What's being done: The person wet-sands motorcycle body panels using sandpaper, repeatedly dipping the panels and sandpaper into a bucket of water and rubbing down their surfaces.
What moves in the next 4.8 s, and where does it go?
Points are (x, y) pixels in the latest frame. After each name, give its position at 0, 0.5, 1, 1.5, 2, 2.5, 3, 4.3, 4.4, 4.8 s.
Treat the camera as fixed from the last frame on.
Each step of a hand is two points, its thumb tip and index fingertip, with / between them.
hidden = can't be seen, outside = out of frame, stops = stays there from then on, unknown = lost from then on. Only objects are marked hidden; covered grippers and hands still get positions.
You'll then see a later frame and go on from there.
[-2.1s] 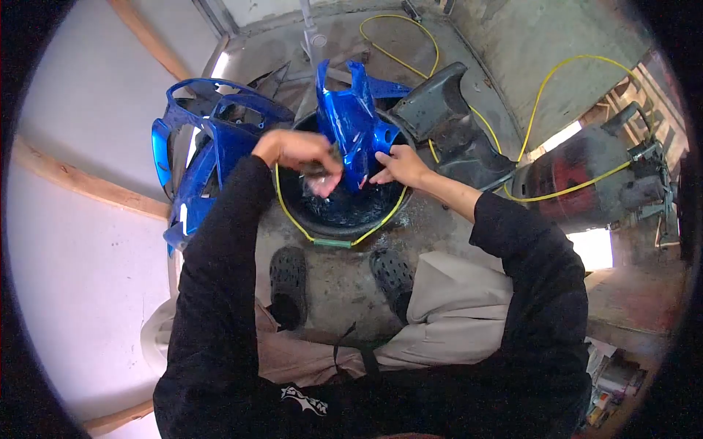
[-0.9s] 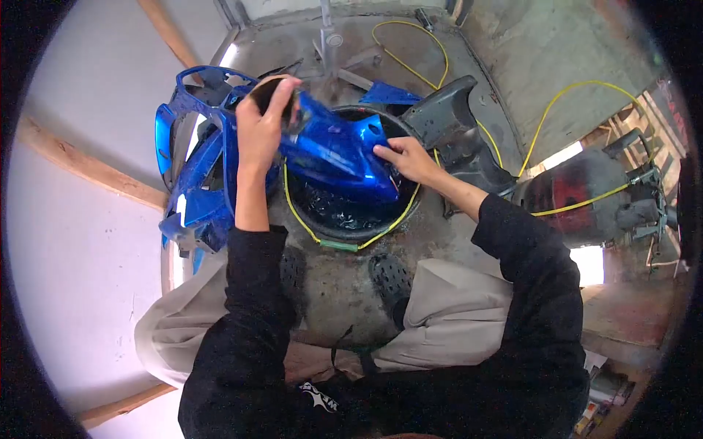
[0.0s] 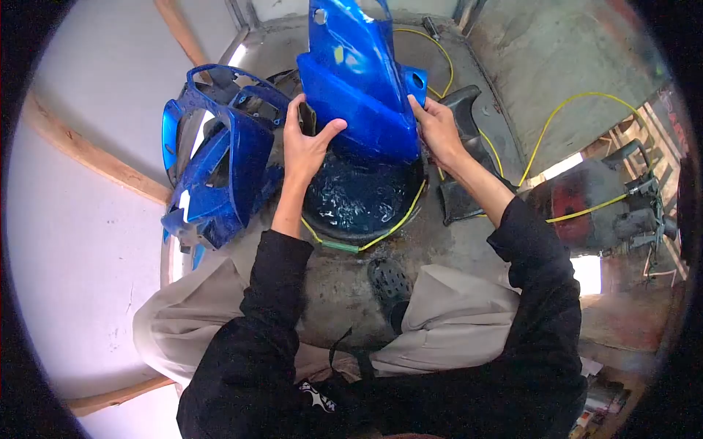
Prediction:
blue handlebar cowl panel: (360, 88) (367, 108) (365, 120) (346, 127) (372, 96) (424, 45) (407, 64) (403, 69) stops
dark folded sandpaper: (306, 117) (330, 148) (320, 147) (306, 142) (292, 138) (352, 53) (383, 72) (378, 76) (380, 77) (360, 101)
left hand: (343, 116)/(311, 97) (361, 144)/(338, 134) (338, 132)/(341, 139) (319, 133)/(333, 136) (298, 131)/(301, 129) (391, 53)/(389, 55) (400, 65)/(396, 63) (376, 77)/(374, 76) (378, 79)/(378, 77) (355, 122)/(355, 101)
right hand: (408, 95)/(395, 104) (414, 114)/(413, 131) (407, 117)/(402, 127) (364, 133)/(361, 120) (401, 64)/(393, 73) (469, 48)/(453, 46) (447, 89)/(443, 91) (427, 112)/(425, 114) (428, 111)/(426, 114) (398, 103)/(413, 115)

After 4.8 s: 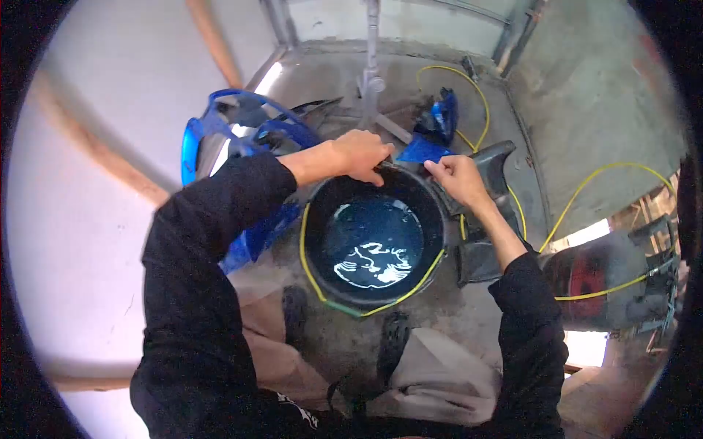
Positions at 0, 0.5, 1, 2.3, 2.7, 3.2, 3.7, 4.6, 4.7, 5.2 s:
blue front fender: (255, 239) (255, 239) (251, 239) (244, 232) (234, 209) (305, 156) (457, 179) (410, 225) (409, 224) (422, 219)
dark folded sandpaper: (387, 157) (218, 171) hidden hidden (163, 197) (267, 120) (284, 79) (330, 202) (329, 204) (329, 218)
large blue open-frame fairing: (242, 132) (242, 132) (228, 143) (239, 157) stops
left hand: (378, 180)/(381, 156) (225, 179)/(220, 174) (222, 235)/(218, 214) (203, 237)/(189, 234) (180, 216)/(167, 210) (268, 164)/(259, 111) (314, 96)/(291, 83) (323, 221)/(323, 201) (321, 221)/(321, 205) (317, 225)/(327, 221)
right hand: (426, 165)/(441, 179) (308, 173)/(318, 170) (258, 207)/(241, 192) (283, 179)/(282, 167) (248, 172)/(254, 149) (302, 191)/(342, 175) (505, 175)/(498, 203) (383, 223)/(420, 205) (380, 223)/(415, 204) (417, 188)/(442, 191)

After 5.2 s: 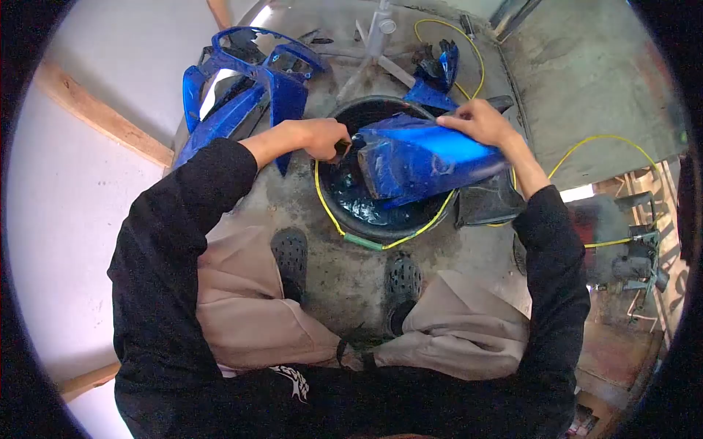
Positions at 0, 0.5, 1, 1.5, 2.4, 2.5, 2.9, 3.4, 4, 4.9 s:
blue front fender: (423, 159) (441, 152) (445, 156) (390, 84) (426, 148) (426, 149) (426, 144) (427, 147) (425, 162) (434, 174)
dark folded sandpaper: (343, 148) (345, 142) (329, 127) outside (451, 66) (438, 61) (429, 78) (418, 101) (404, 130) (468, 185)
left hand: (331, 155)/(340, 152) (341, 145)/(347, 142) (342, 126)/(346, 117) outside/(286, 5) (477, 86)/(452, 84) (433, 60)/(410, 70) (339, 174)/(342, 171) (343, 200)/(342, 197) (396, 128)/(411, 124) (449, 195)/(474, 175)
right hand: (440, 121)/(459, 128) (495, 131)/(503, 146) (509, 131)/(514, 151) (475, 91)/(454, 113) (458, 130)/(464, 108) (471, 138)/(472, 120) (475, 135)/(474, 128) (476, 137)/(474, 134) (462, 160)/(480, 171) (457, 208)/(454, 186)

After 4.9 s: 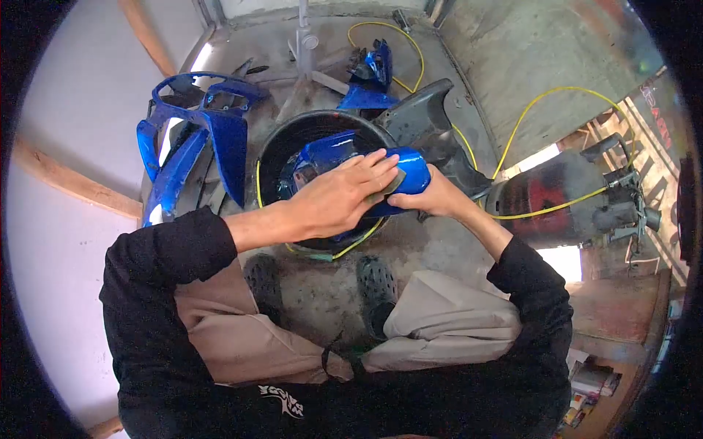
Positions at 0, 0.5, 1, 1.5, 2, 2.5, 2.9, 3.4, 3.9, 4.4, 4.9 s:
blue front fender: (362, 176) (365, 181) (362, 183) (350, 158) (336, 164) (331, 165) (332, 171) (341, 174) (344, 173) stops
dark folded sandpaper: (392, 179) (390, 175) (366, 154) (319, 162) (317, 127) (346, 153) (330, 148) (328, 155) (328, 150) (318, 160) (332, 154)
left hand: (374, 193)/(396, 167) (375, 194)/(394, 161) (368, 160)/(372, 149) (323, 159)/(314, 169) (317, 134)/(320, 127) (353, 180)/(342, 146) (341, 173)/(328, 144) (341, 181)/(330, 151) (339, 179)/(331, 151) (332, 184)/(322, 157) (329, 176)/(323, 152)
right hand: (391, 203)/(388, 182) (390, 202)/(388, 180) (385, 205)/(388, 191) (379, 147)/(383, 115) (352, 122)/(369, 114) (356, 100)/(380, 124) (348, 111)/(365, 135) (353, 108)/(368, 132) (353, 113)/(370, 137) (354, 109)/(370, 135) (353, 113)/(374, 143)

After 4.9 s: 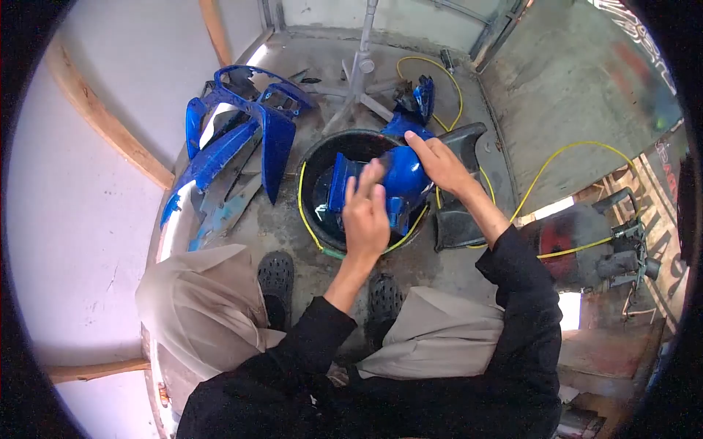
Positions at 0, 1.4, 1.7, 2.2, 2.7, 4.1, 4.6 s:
dark folded sandpaper: (382, 166) (379, 172) (375, 171) (379, 157) (371, 156) (391, 162) (387, 162)
left hand: (377, 184)/(374, 163) (386, 199)/(380, 173) (371, 191)/(371, 171) (379, 179)/(375, 162) (364, 173)/(363, 157) (386, 177)/(385, 159) (389, 176)/(389, 159)

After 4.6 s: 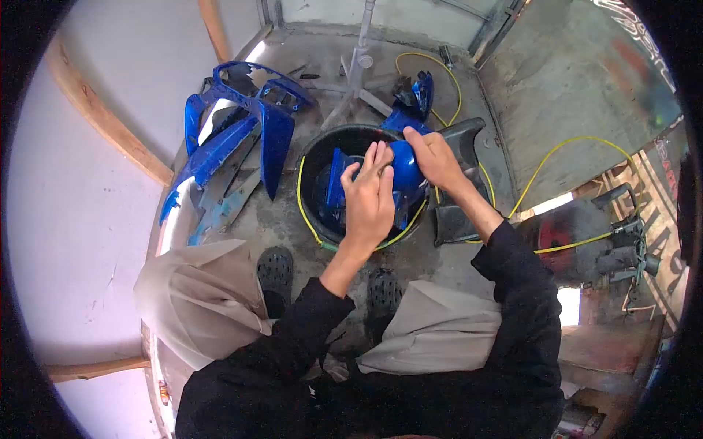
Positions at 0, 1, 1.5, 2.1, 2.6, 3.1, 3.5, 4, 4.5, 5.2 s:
dark folded sandpaper: (386, 155) (379, 154) (376, 155) (385, 157) (384, 149) (388, 151) (377, 156) (370, 157) (398, 158) (387, 183)
left hand: (387, 169)/(388, 152) (380, 166)/(377, 148) (377, 163)/(377, 149) (384, 169)/(385, 148) (384, 167)/(383, 148) (388, 171)/(387, 147) (379, 172)/(378, 153) (372, 167)/(372, 157) (400, 180)/(398, 154) (389, 203)/(387, 175)

